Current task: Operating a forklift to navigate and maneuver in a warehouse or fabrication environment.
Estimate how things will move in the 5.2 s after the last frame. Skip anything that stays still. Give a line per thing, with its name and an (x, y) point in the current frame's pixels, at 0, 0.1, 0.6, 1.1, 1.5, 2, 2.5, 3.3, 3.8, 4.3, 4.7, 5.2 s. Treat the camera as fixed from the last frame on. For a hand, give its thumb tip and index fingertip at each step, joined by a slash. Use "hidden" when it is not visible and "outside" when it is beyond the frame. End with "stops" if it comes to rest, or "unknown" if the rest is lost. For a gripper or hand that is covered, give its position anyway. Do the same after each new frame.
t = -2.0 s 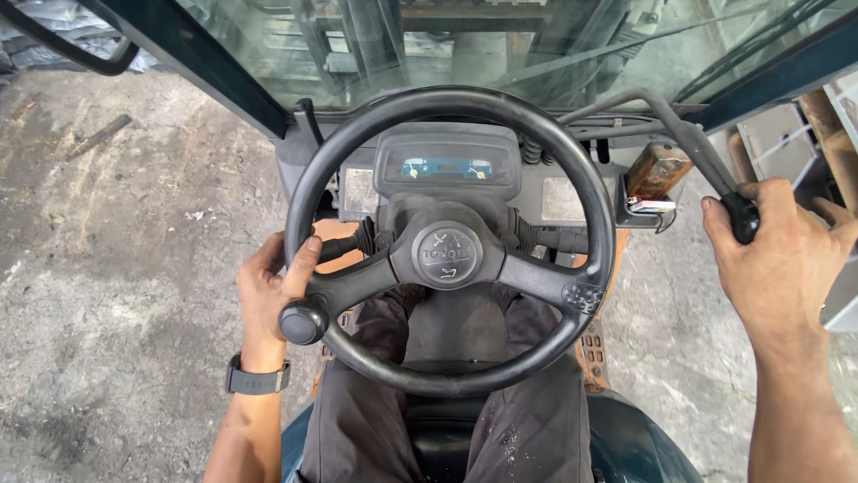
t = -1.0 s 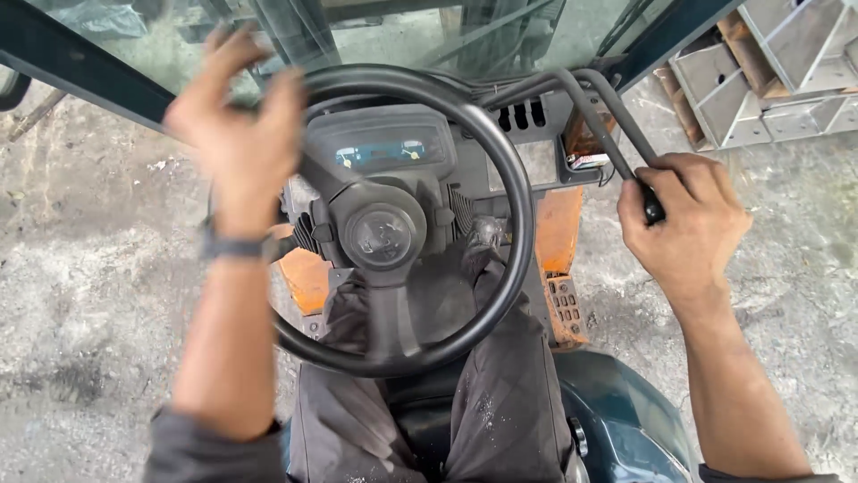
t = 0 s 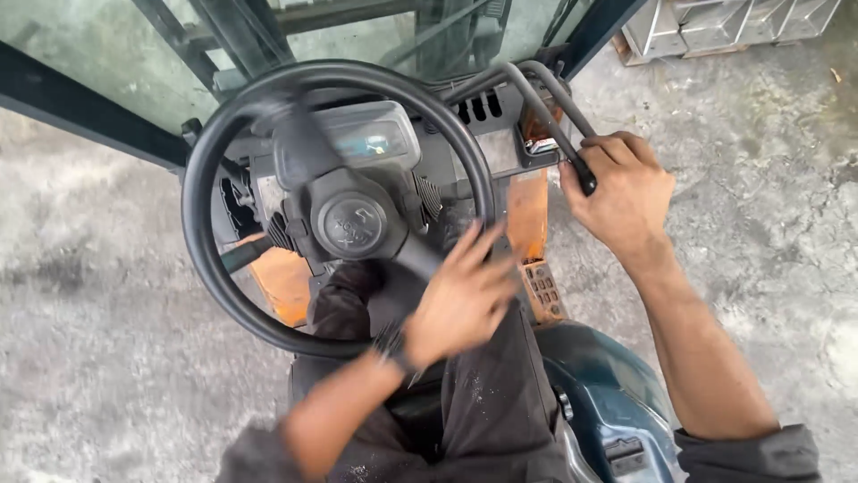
black steering wheel: (343, 215) (340, 235) (337, 217) (312, 219) (317, 203) (322, 201) (332, 204) (355, 201) (342, 204) (348, 211) (358, 215) (348, 201)
inner hydraulic lever with black grip: (546, 118) (532, 128) (540, 124) (528, 131) (529, 129) (537, 134) (555, 141) (567, 138) (580, 136) (561, 138) (567, 137) (555, 120)
outer hydraulic lever with black grip: (571, 110) (558, 122) (565, 116) (553, 123) (554, 126) (561, 130) (577, 136) (591, 133) (604, 133) (587, 136) (590, 129) (582, 112)
forward-reverse selector stalk: (245, 254) (245, 254) (245, 254) (245, 254) (245, 254) (245, 254) (245, 254) (204, 214) (232, 202) stops
left hand: (494, 300)/(503, 290) (498, 198)/(504, 189) (292, 327)/(298, 306) (301, 58)/(300, 28) (250, 310)/(255, 288) (302, 329)/(308, 326) (245, 312)/(210, 278) (236, 236)/(180, 190) (239, 263)/(180, 224) (332, 62)/(321, 13) (325, 315)/(339, 284) (386, 349)/(413, 325)
right hand: (568, 169)/(580, 164) (562, 168)/(575, 162) (565, 171)/(577, 166) (561, 189)/(572, 187) (558, 191)/(571, 188) (562, 197)/(578, 197) (588, 206)/(601, 205) (605, 211)/(611, 212) (616, 208)/(623, 208) (601, 205)/(609, 207) (601, 189)/(610, 192) (588, 173)/(599, 176)

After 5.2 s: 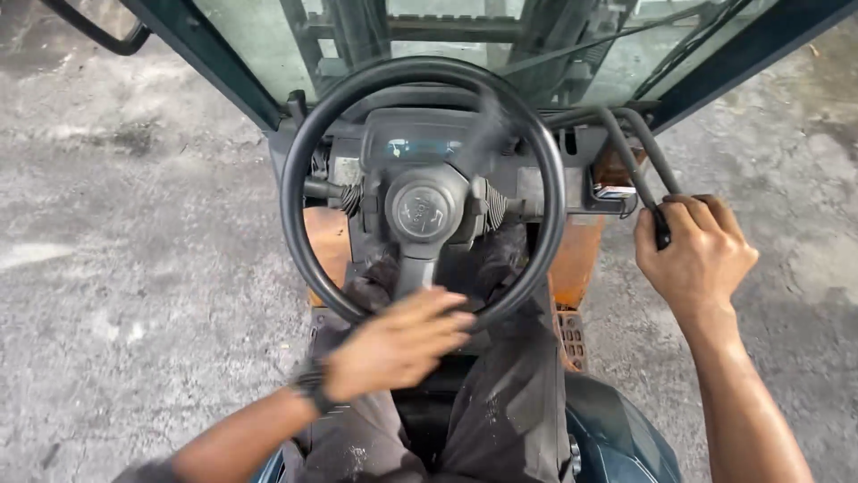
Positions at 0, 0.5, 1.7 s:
black steering wheel: (422, 204) (436, 212) (456, 226)
inner hydraulic lever with black grip: (627, 161) (637, 179) (704, 203)
outer hydraulic lever with black grip: (656, 157) (664, 178) (734, 208)
left hand: (432, 350)/(464, 330) (362, 106)/(370, 78) (357, 231)/(358, 220)
right hand: (654, 215)/(664, 219) (667, 238)/(679, 242) (738, 282)/(748, 283)

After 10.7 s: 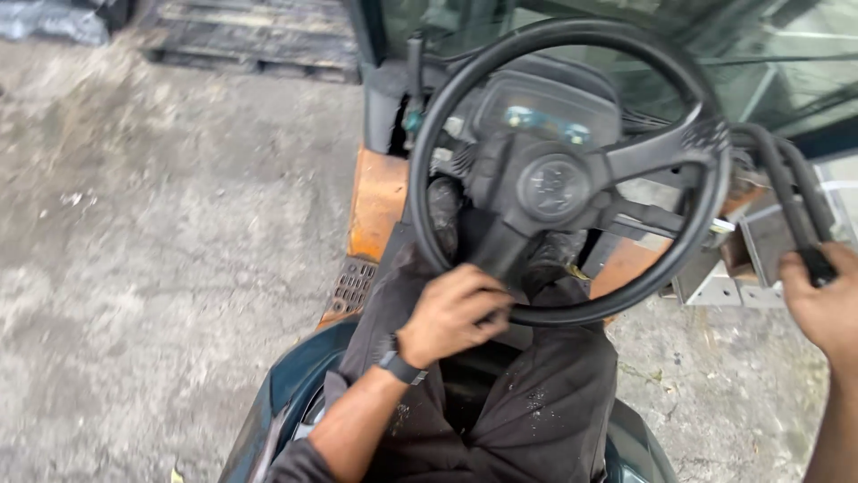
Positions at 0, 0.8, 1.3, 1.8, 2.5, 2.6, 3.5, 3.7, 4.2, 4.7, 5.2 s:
black steering wheel: (563, 180) (553, 182) (551, 185) (549, 191) (540, 181) (542, 180) (562, 184) (557, 188) (557, 173) (539, 170) (543, 154)
inner hydraulic lever with black grip: (783, 190) (773, 178) (773, 177) (778, 182) (771, 171) (772, 173) (785, 122) (788, 123) (808, 116) (772, 123) (765, 112)
outer hydraulic lever with black grip: (811, 192) (805, 181) (806, 182) (811, 186) (805, 175) (804, 176) hidden hidden hidden hidden (787, 126)
left hand: (502, 311)/(504, 301) (455, 254)/(460, 249) (465, 274)/(467, 267) (490, 307)/(494, 308) (609, 330)/(613, 326) (606, 329)/(608, 326) (458, 243)/(461, 239) (475, 85)/(473, 65) (721, 258)/(748, 247) (692, 61)/(700, 41) (660, 24)/(672, 4)
right hand: (794, 258)/(801, 266) (784, 249)/(804, 260) (781, 249)/(803, 264) (780, 248)/(804, 261) (789, 247)/(807, 257) (784, 251)/(801, 261) (824, 177)/(841, 188) (829, 178)/(843, 185) (841, 177)/(849, 187) (808, 179)/(815, 189) (784, 164)/(790, 178)

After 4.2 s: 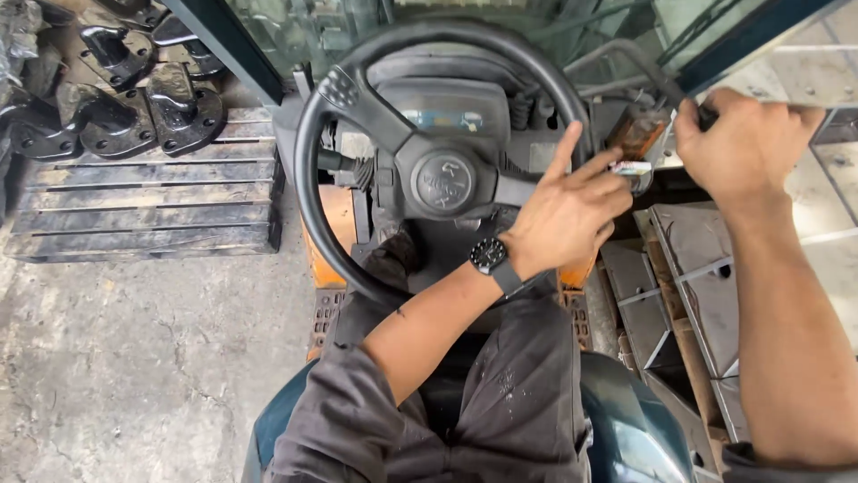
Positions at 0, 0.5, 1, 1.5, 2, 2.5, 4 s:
black steering wheel: (444, 174) (425, 176) (424, 161) (426, 154) (417, 154) (418, 155) (435, 154)
inner hydraulic lever with black grip: (657, 75) (629, 88) (620, 79) (617, 78) (607, 85) (606, 86) (619, 91)
left hand: (603, 219)/(620, 204) (522, 51)/(522, 33) (487, 26)/(489, 7) (425, 282)/(430, 276) (326, 218)/(330, 205) (328, 214)/(332, 204) (357, 221)/(354, 219)
right hand: (698, 123)/(709, 129) (672, 130)/(682, 137) (649, 122)/(659, 133) (644, 120)/(657, 129) (630, 124)/(644, 133) (633, 126)/(646, 134) (649, 135)/(661, 146)

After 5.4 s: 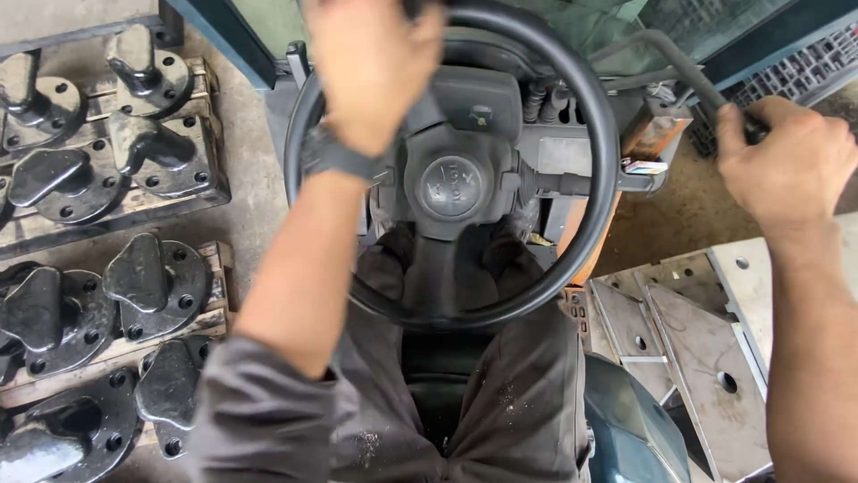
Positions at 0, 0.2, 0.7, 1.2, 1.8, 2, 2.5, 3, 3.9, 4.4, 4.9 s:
black steering wheel: hidden (450, 168) (452, 172) (452, 168) (449, 168) (447, 166) (443, 164) (441, 159) (435, 159) (425, 157) (418, 154)
inner hydraulic lever with black grip: (692, 75) (703, 69) (717, 71) (708, 76) (692, 74) (684, 74) (676, 71) (681, 47) (667, 66) (636, 130) (624, 156)
outer hydraulic lever with black grip: hidden hidden hidden hidden (714, 87) (705, 88) (700, 84) (696, 81) (688, 75) (691, 94) (691, 94)
right hand: (728, 109)/(754, 118) (749, 114)/(760, 115) (765, 131)/(774, 134) (747, 141)/(756, 145) (734, 137)/(744, 137) (723, 132)/(741, 134) (714, 128)/(725, 128) (715, 80)/(735, 84) (696, 109)/(715, 117) (652, 202)/(666, 205) (637, 236)/(648, 227)

